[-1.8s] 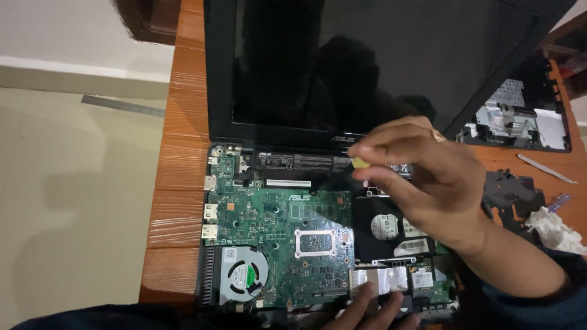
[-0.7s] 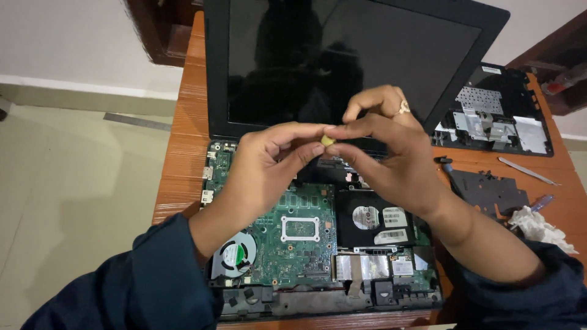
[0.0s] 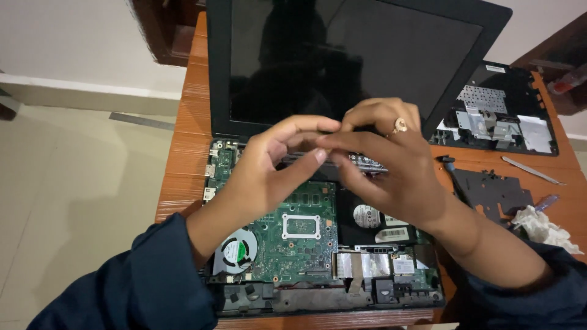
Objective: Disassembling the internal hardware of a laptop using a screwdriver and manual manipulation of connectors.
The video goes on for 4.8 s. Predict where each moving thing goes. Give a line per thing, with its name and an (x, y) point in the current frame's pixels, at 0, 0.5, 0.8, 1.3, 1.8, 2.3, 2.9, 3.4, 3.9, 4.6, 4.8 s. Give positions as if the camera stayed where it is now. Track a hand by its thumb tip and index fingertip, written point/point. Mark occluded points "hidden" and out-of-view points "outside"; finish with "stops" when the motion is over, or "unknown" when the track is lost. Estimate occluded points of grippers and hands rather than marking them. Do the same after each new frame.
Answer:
black screwdriver with yellow cap: (325, 151) (328, 149) (324, 153) (328, 155) (322, 167) (350, 219) (316, 292) (335, 315) (311, 132) (330, 151) (331, 151)
left hand: (327, 155)/(338, 128) (333, 157)/(329, 150) (332, 163)/(340, 132) (327, 155)/(335, 143) (337, 170)/(318, 157) (321, 148)/(334, 134) (343, 240)/(350, 185) (338, 304)/(338, 304) (311, 141)/(313, 134) (325, 166)/(325, 154) (322, 163)/(328, 155)
right hand: (333, 147)/(323, 141) (328, 148)/(329, 141) (327, 149)/(324, 138) (338, 150)/(322, 143) (327, 170)/(321, 158) (345, 139)/(346, 142) (356, 151)/(347, 159) (346, 145)/(327, 153) (338, 135)/(330, 119) (342, 148)/(333, 130) (341, 149)/(329, 137)

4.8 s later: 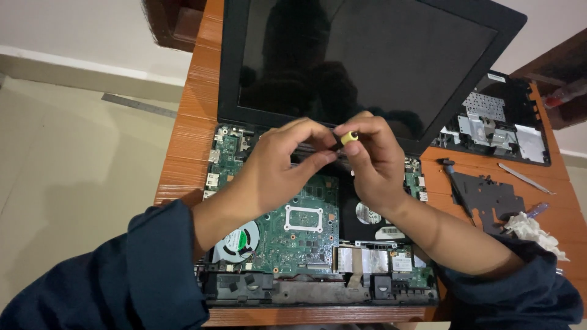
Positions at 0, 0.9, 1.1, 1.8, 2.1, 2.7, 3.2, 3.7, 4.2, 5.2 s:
right hand: (351, 141)/(339, 129) (363, 130)/(340, 120) (357, 133)/(338, 112) (339, 143)/(332, 121) (340, 143)/(331, 124) (340, 142)/(330, 123) (340, 142)/(328, 125) (339, 143)/(329, 124) (339, 142)/(333, 126) (330, 156)/(324, 168)

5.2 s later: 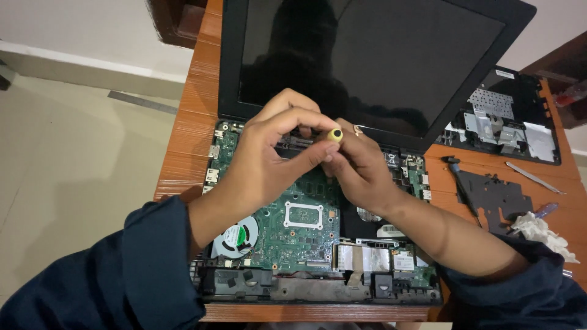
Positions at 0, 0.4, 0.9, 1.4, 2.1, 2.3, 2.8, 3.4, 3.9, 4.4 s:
black screwdriver with yellow cap: (334, 138) (334, 140) (331, 149) (328, 141) (327, 141) (320, 139) (318, 135) (327, 132) (329, 129) (329, 135)
left hand: (333, 144)/(337, 131) (332, 147)/(353, 130) (340, 159)/(333, 145) (335, 150)/(350, 128) (335, 154)/(327, 139) (335, 150)/(332, 140) (333, 146)/(336, 135) (331, 142)/(338, 127) (328, 140)/(335, 118) (333, 147)/(331, 130)
right hand: (328, 152)/(323, 164) (329, 152)/(323, 166) (318, 161)/(318, 153) (329, 155)/(314, 155) (318, 154)/(325, 162) (323, 153)/(317, 165) (309, 164)/(308, 154) (322, 151)/(327, 165) (316, 162)/(313, 145) (322, 156)/(319, 165)

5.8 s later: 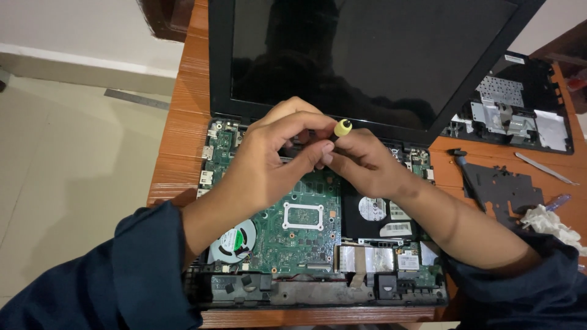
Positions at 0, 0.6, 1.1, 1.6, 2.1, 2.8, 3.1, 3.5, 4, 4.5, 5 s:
black screwdriver with yellow cap: (336, 136) (331, 131) (337, 130) (342, 132) (350, 135) (354, 142) (355, 145) (360, 147) (357, 137) stops
left hand: (330, 145)/(338, 130) (329, 140)/(334, 124) (327, 143)/(342, 118) (330, 154)/(346, 121) (336, 166)/(354, 119) (338, 164)/(355, 128) (339, 163)/(358, 128) (343, 168)/(361, 132) (339, 164)/(360, 122) (337, 164)/(358, 125) (336, 166)/(358, 129)
right hand: (323, 155)/(317, 164) (316, 153)/(335, 161) (319, 152)/(313, 143) (334, 158)/(328, 156) (342, 157)/(334, 160) (342, 163)/(336, 163) (345, 166)/(338, 164) (348, 170)/(339, 168) (347, 163)/(338, 161) (345, 167)/(340, 160) (341, 165)/(338, 159)

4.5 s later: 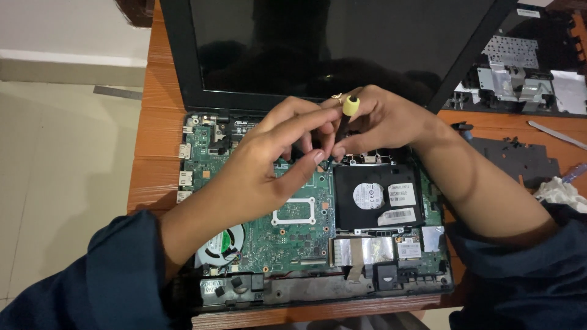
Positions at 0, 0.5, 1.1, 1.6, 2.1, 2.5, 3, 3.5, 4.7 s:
black screwdriver with yellow cap: (344, 126) (343, 126) (356, 133) (348, 154) (339, 165) (342, 174) (345, 161) (343, 162) hidden
left hand: (322, 156)/(341, 111) (321, 158)/(342, 115) (328, 166)/(350, 123) (324, 161)/(354, 117) (338, 178)/(346, 154) (350, 190)/(339, 162) (339, 172)/(350, 158) (346, 177)/(342, 158) (348, 185)/(338, 168)
right hand: (334, 156)/(328, 150) (330, 155)/(326, 148) (338, 163)/(327, 156) (340, 174)/(329, 177) (347, 171)/(335, 174) (350, 205)/(343, 160) (365, 172)/(376, 167) (362, 177)/(360, 156) (381, 173)/(348, 168)

